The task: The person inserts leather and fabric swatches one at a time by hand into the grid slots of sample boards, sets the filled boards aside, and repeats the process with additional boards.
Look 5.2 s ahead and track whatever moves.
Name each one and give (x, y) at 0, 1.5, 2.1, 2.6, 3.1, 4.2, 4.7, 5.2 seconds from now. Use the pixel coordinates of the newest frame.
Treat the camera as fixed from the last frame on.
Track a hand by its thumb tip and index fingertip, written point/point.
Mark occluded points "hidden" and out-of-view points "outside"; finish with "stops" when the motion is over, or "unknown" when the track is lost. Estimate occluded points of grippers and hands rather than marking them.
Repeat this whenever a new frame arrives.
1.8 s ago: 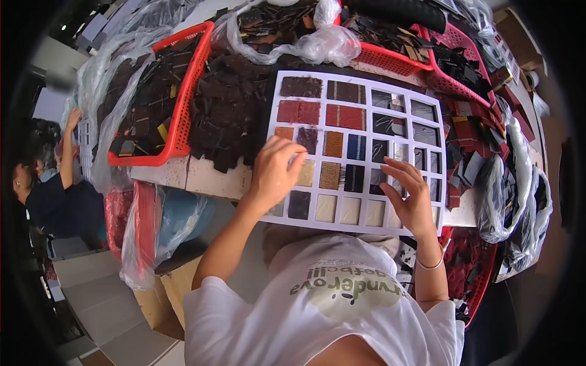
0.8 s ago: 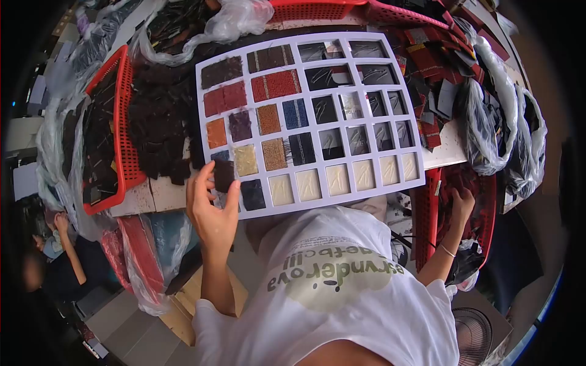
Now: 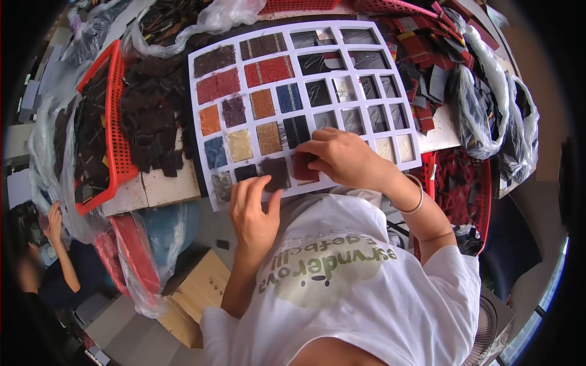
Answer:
white grid sample board: (304, 110) (303, 104) outside outside outside stops
left hand: (276, 192)/(268, 176) (213, 191)/(203, 181) (195, 170)/(196, 161) (232, 144)/(214, 138) (226, 144)/(213, 140) (235, 142)/(226, 137) (117, 163)/(111, 161) (101, 171)/(92, 172)
right hand: (314, 166)/(305, 156) (412, 147)/(415, 143) (534, 68)/(518, 44) outside (343, 13)/(328, 19) (440, 84)/(445, 91) (463, 96)/(464, 95) (440, 83)/(443, 66)

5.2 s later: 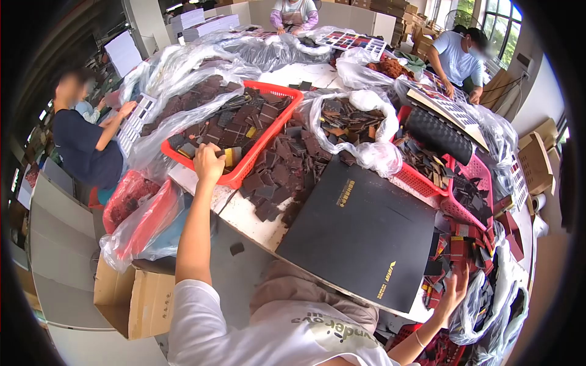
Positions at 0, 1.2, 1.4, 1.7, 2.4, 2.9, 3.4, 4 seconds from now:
white grid sample board: (136, 124) (136, 124) (136, 124) (136, 124) (197, 109) (236, 133) (336, 197) (363, 252)
brown, yellow and gray striped swatch: (227, 156) (355, 209) (299, 210) (188, 204) (150, 154) (244, 211) (275, 235) (373, 196)
wide red swatch with pale stripe: hidden (401, 210) (400, 213) (392, 216) (389, 225) (291, 215) hidden hidden
left hand: (222, 157)/(216, 149) (352, 209)/(349, 203) (292, 199)/(290, 200) (174, 195)/(177, 196) (140, 151)/(142, 153) (225, 203)/(229, 197) (269, 223)/(275, 220) (370, 190)/(367, 188)
right hand: (458, 275)/(466, 266) (404, 215)/(414, 209) (404, 214)/(415, 203) (395, 215)/(390, 211) (394, 221)/(390, 216) (299, 201)/(288, 200) (409, 237)/(394, 236) (452, 298)/(455, 292)

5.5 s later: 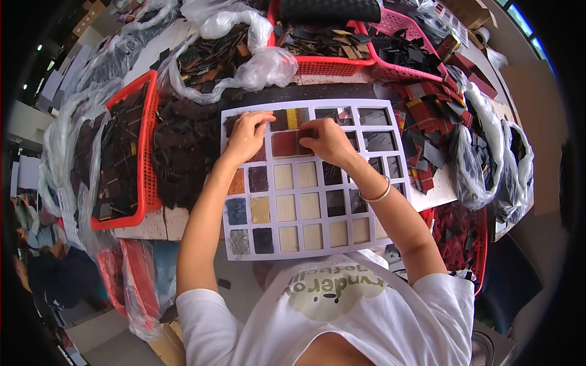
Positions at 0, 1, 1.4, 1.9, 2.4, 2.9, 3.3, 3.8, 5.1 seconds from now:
red and yellow striped swatch: hidden hidden hidden hidden (436, 130) (314, 164) (308, 172) stops
orange-brown striped swatch: hidden hidden hidden hidden hidden (203, 76) (268, 164) (278, 177) (286, 172)
left hand: (262, 125)/(272, 118) (311, 143)/(308, 113) (293, 142)/(300, 129) (281, 154)/(296, 141) (249, 102)/(248, 97) (205, 81)/(201, 76) (267, 179)/(269, 167) (274, 191)/(273, 176) (290, 180)/(294, 167)
right hand: (304, 143)/(302, 131) (436, 151)/(432, 144) (483, 166)/(489, 160) (497, 164)/(499, 158) (445, 139)/(446, 130) (327, 173)/(323, 167) (320, 194)/(308, 185) (311, 187)/(305, 180) (320, 172)/(318, 167)

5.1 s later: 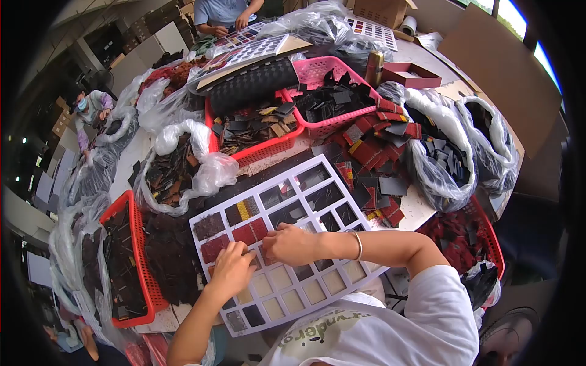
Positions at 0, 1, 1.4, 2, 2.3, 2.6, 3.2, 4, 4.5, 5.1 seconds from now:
tan woven striped swatch: hidden (286, 125) (258, 244) (259, 282) stops
black square swatch: hidden (337, 94) (322, 151) (278, 277) stops
dark brown square swatch: hidden hidden hidden hidden hidden hidden hidden hidden (215, 290) (263, 312)
left hand: (255, 267)/(255, 256) (286, 136)/(281, 129) (253, 235)/(252, 229) (253, 287)/(247, 275) (256, 297)/(254, 286) (255, 282)/(253, 268) (200, 267)/(196, 260) (153, 257)/(152, 250) (204, 287)/(199, 277) (263, 311)/(254, 299)
right hand: (277, 254)/(275, 250) (337, 98)/(343, 89) (329, 146)/(322, 134) (285, 279)/(274, 271) (288, 285)/(275, 279) (281, 271)/(265, 263) (307, 247)/(291, 238) (405, 196)/(404, 189) (450, 235)/(452, 229) (343, 281)/(338, 277)

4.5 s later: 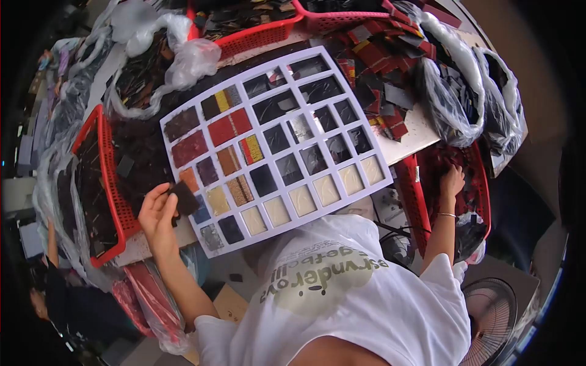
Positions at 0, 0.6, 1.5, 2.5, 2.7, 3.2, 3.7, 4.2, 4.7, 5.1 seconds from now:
white grid sample board: (270, 149) (270, 149) (270, 149) (268, 141) (261, 137) outside outside stops
dark brown square swatch: (184, 199) (242, 225) (249, 226) (236, 236) (236, 236) (236, 236) hidden hidden hidden hidden
dark red square swatch: hidden (327, 184) (273, 213) (266, 223) (266, 223) (266, 223) hidden hidden hidden hidden
left hand: (172, 197)/(167, 185) (242, 224)/(232, 209) (252, 236)/(249, 223) (194, 245)/(192, 241) (190, 247)/(192, 243) (202, 190)/(181, 183) (218, 176)/(193, 171) (219, 176)/(196, 170) (218, 178)/(194, 171) (219, 184)/(196, 176)
right hand: (449, 172)/(451, 166) (343, 189)/(339, 182) (292, 229)/(279, 221) (377, 167)/(381, 147) (405, 175)/(400, 139) outside outside unknown

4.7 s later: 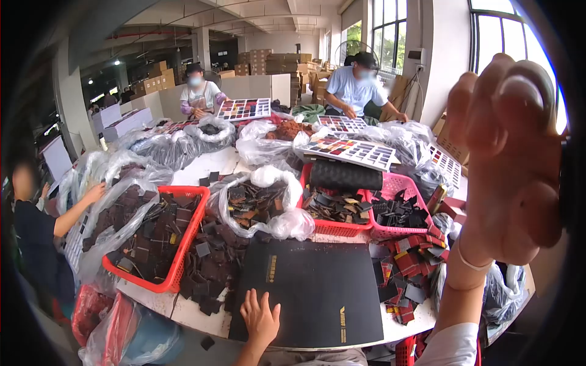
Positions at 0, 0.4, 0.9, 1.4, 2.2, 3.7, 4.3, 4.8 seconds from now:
left hand: (279, 306)/(265, 293) (279, 309)/(266, 296) (279, 309)/(266, 296) (279, 310)/(267, 298) (220, 279)/(209, 268) unknown

